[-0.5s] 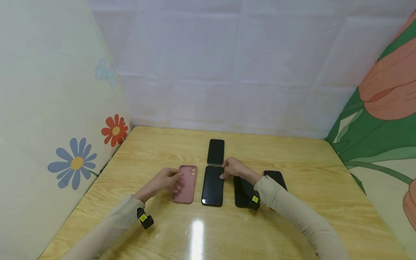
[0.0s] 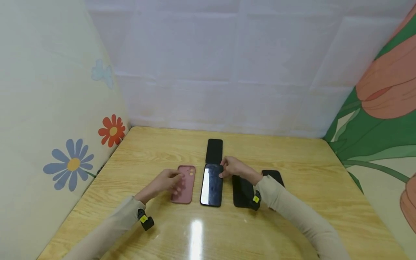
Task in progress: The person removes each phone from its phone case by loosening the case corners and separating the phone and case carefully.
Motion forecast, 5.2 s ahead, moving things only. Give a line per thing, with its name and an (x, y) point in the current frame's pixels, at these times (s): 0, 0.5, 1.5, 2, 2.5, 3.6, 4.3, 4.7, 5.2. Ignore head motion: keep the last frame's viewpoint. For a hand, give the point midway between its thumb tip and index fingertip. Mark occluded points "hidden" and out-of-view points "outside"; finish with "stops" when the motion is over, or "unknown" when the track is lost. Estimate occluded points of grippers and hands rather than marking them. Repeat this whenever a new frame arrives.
silver-edged smartphone: (211, 185) (211, 184) (212, 180) (211, 177) (209, 174) (210, 172) (211, 174) stops
black phone case: (211, 186) (211, 185) (212, 181) (211, 177) (209, 175) (210, 172) (211, 174) stops
left hand: (185, 179) (188, 179) (197, 173) (202, 173) (207, 168) (212, 167) (212, 169) stops
right hand: (222, 172) (221, 167) (218, 161) (218, 159) (216, 155) (216, 154) (218, 154) (217, 157) (216, 158)

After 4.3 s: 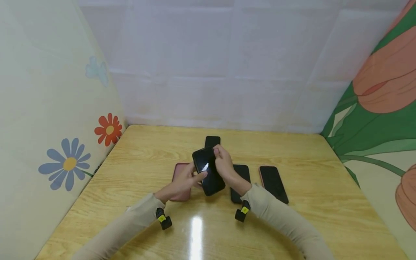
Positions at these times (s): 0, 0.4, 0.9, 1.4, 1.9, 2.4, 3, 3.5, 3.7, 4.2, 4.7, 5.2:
silver-edged smartphone: (209, 171) (208, 173) (208, 174) (208, 176) (209, 175) (207, 175) (207, 175) (205, 173) (205, 172) (203, 171) (200, 164) (201, 161)
black phone case: (209, 172) (208, 174) (208, 175) (208, 177) (209, 176) (207, 176) (207, 175) (205, 174) (205, 173) (203, 171) (200, 164) (201, 162)
left hand: (209, 166) (209, 168) (209, 169) (209, 171) (209, 170) (207, 171) (208, 172) (205, 170) (205, 169) (202, 168) (200, 162) (200, 158)
right hand: (215, 152) (215, 154) (214, 155) (214, 156) (213, 156) (211, 155) (212, 157) (211, 155) (211, 155) (209, 154) (210, 159) (211, 160)

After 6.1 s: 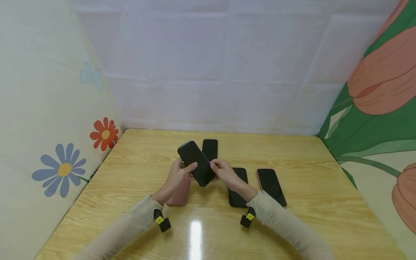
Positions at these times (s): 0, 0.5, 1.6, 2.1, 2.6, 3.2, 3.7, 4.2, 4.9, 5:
silver-edged smartphone: (196, 163) (197, 165) (199, 167) (201, 168) stops
black phone case: (196, 164) (197, 165) (199, 168) (201, 168) stops
left hand: (197, 161) (199, 162) (198, 165) (200, 167) (199, 165) (198, 167) stops
right hand: (210, 167) (211, 168) (211, 171) (213, 174) (213, 173) (211, 173) (210, 174) (212, 170) (206, 173) (204, 174)

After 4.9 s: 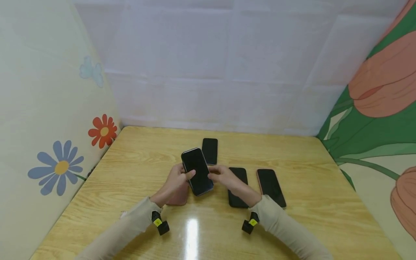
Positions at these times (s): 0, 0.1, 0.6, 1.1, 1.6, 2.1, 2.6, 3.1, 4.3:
silver-edged smartphone: (197, 172) (200, 170) (202, 172) (201, 172) (200, 173) (202, 175) (203, 175) (203, 175) (210, 174)
right hand: (206, 173) (204, 174) (210, 173) (210, 173) (208, 174) (209, 175) (212, 175) (212, 173) (219, 171)

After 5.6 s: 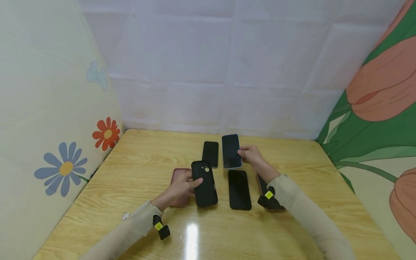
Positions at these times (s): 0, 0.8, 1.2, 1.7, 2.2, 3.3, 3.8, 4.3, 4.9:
right hand: (242, 150) (243, 150) (243, 153) (242, 155) (245, 155) (244, 157) (241, 164) (243, 169) (243, 171)

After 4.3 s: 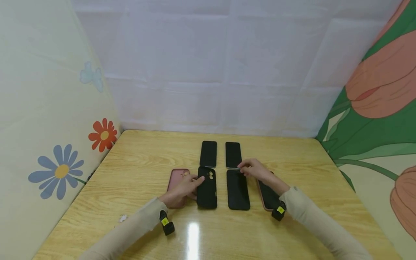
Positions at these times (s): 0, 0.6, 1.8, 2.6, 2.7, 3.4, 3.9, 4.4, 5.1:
left hand: (205, 181) (203, 184) (198, 181) (211, 182) (211, 183) (216, 187) stops
right hand: (242, 169) (242, 171) (244, 173) (245, 175) (245, 175) (243, 177) (244, 177) (244, 174) (243, 167)

